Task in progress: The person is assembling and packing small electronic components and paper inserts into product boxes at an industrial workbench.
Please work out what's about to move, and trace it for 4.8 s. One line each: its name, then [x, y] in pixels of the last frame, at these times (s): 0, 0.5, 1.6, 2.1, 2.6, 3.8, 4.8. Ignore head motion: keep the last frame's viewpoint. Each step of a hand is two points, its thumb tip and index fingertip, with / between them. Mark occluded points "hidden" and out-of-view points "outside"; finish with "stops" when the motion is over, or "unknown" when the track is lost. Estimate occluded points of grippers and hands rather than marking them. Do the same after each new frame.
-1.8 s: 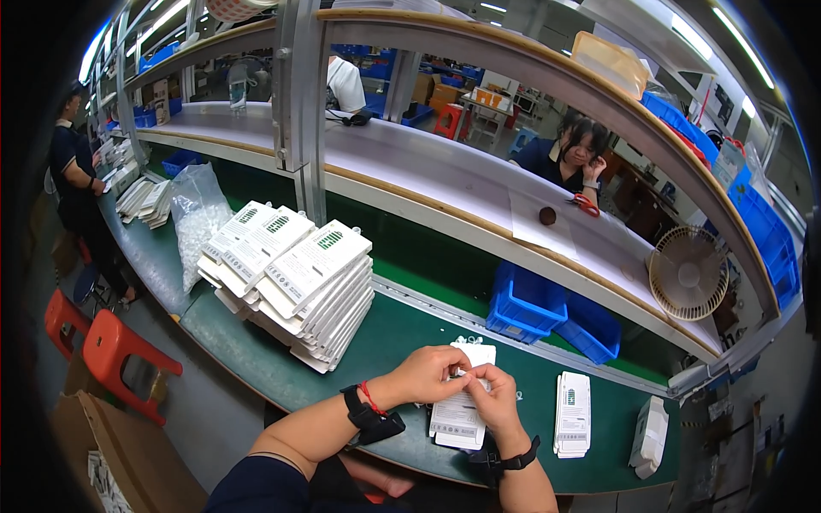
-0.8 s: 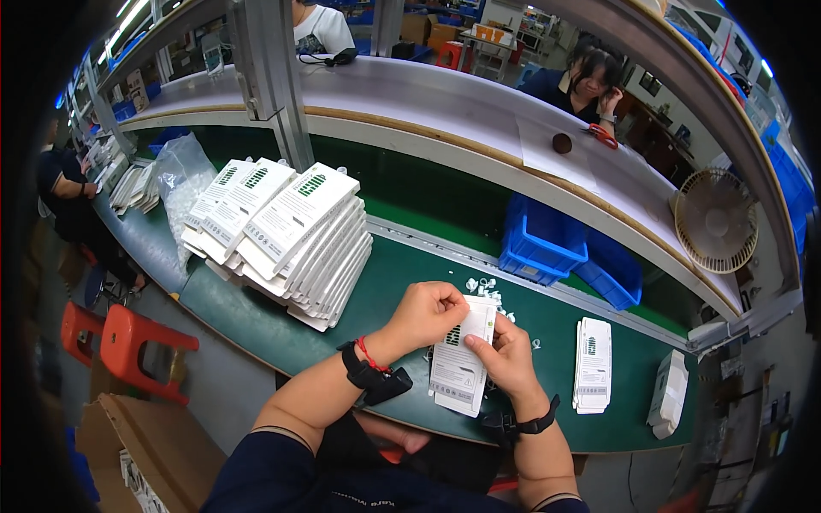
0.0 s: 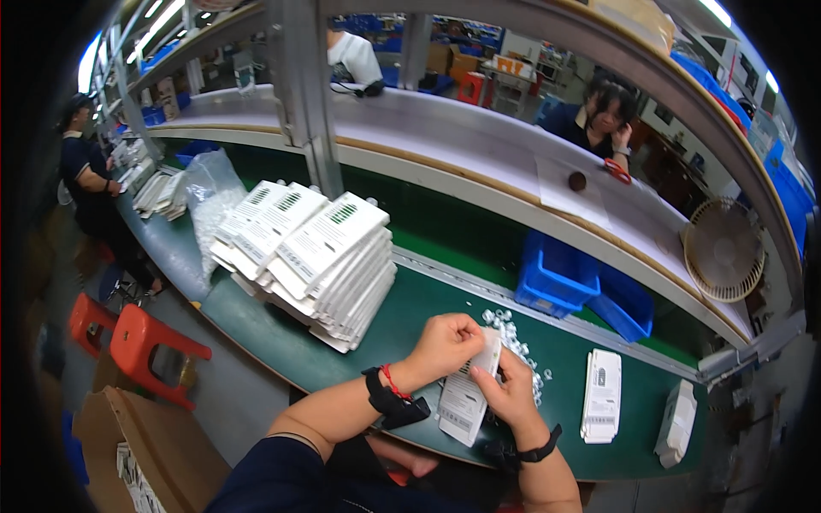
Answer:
small bundle of flat white printed boxes: [468, 389] [473, 398] [488, 359] [457, 356] [466, 388] [485, 348] [497, 346]
left hand: [480, 340]/[480, 341] [487, 351]/[485, 353] [486, 320]/[483, 309] [430, 326]/[498, 320] [456, 351]/[492, 349] [481, 313]/[503, 312] [493, 352]/[492, 324]
right hand: [474, 373]/[480, 344] [497, 356]/[498, 351] [520, 340]/[518, 339] [469, 367]/[455, 357] [477, 369]/[488, 338] [502, 364]/[496, 370] [527, 347]/[522, 355]

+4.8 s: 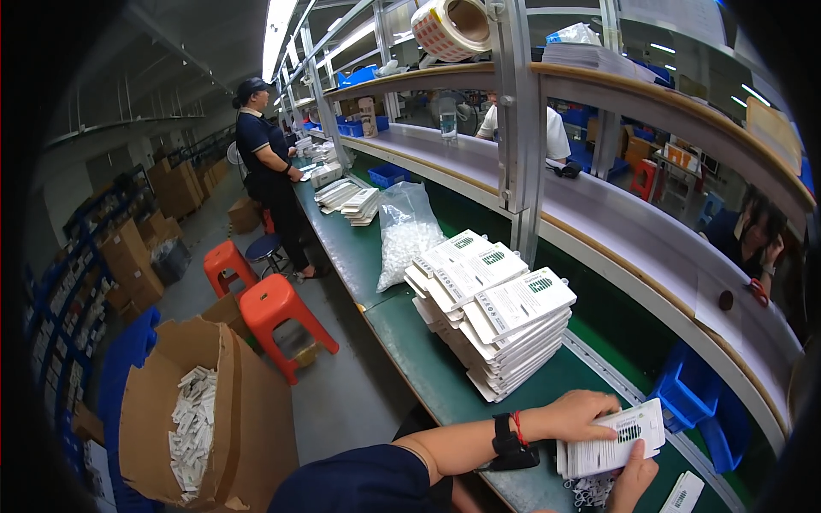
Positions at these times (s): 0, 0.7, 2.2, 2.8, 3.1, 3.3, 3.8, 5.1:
small bundle of flat white printed boxes: [612, 439] [611, 429] [618, 445] [603, 434] [604, 438] [603, 433] [609, 432] [511, 283]
left hand: [608, 442]/[616, 418] [597, 457]/[635, 395] [588, 462]/[635, 406] [590, 448]/[628, 395] [589, 452]/[630, 401] [590, 449]/[627, 396] [589, 451]/[625, 394] [524, 312]/[511, 266]
right hand: [635, 447]/[627, 454] [629, 450]/[619, 438] [647, 445]/[646, 449] [632, 443]/[637, 429] [633, 448]/[638, 432] [628, 448]/[637, 429] [634, 445]/[640, 427] [627, 433]/[634, 415]

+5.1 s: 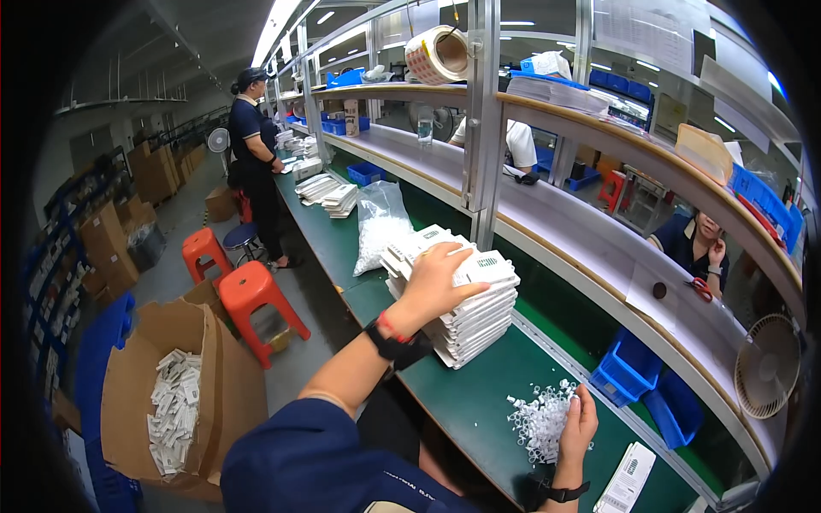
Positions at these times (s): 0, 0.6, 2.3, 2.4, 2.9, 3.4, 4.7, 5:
small bundle of flat white printed boxes: [472, 269] [471, 274] [348, 304] [257, 314] hidden hidden hidden hidden
tall stack of flat white boxes: [472, 318] [472, 318] [360, 345] [275, 346] [168, 372] hidden hidden hidden
stack of flat white boxes: [407, 256] [407, 256] [407, 256] [407, 256] [407, 256] [407, 256] [381, 257] [298, 273]
single flat white printed box: hidden hidden hidden hidden hidden hidden [428, 260] [388, 302]
left hand: [479, 288]/[470, 251] [432, 342]/[436, 348] [337, 371]/[357, 372] [270, 376]/[288, 369] [184, 381]/[186, 384] [363, 336]/[368, 335] [369, 266]/[383, 268] [281, 287]/[298, 281]
right hand: [575, 400]/[581, 386] [573, 408]/[577, 397] [577, 404]/[576, 401] [576, 397]/[576, 395] [553, 372]/[551, 368] [581, 401]/[578, 398] stops

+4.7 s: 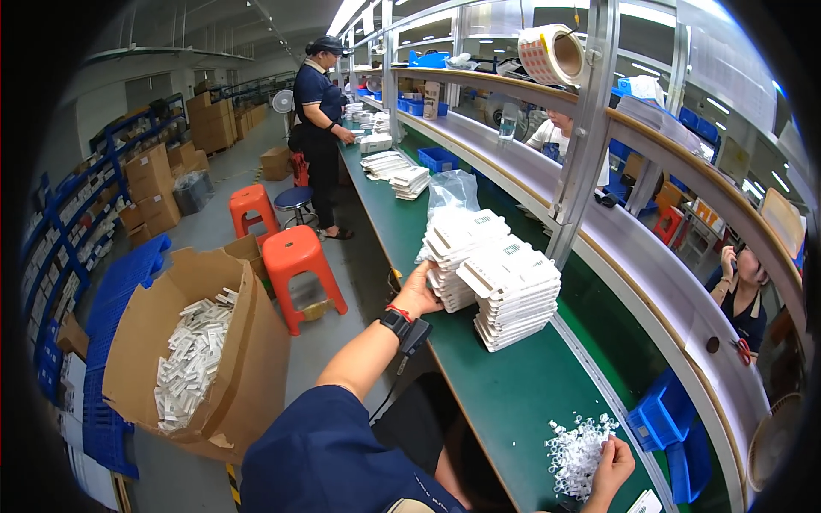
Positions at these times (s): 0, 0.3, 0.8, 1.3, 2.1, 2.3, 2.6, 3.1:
stack of flat white boxes: [455, 254] [366, 252] [168, 321] hidden hidden hidden hidden hidden
stack of flat white boxes: [517, 303] [517, 303] [517, 303] [517, 303] [531, 298] [529, 298] [485, 284] [205, 284]
single flat white printed box: [498, 265] [449, 301] [400, 375] [369, 421] stops
left hand: [436, 259]/[449, 263] [338, 262]/[356, 259] [186, 315]/[191, 321] [471, 312]/[469, 321] [498, 300]/[498, 304] [499, 301]/[501, 300] [448, 293]/[458, 290] [195, 306]/[206, 308]

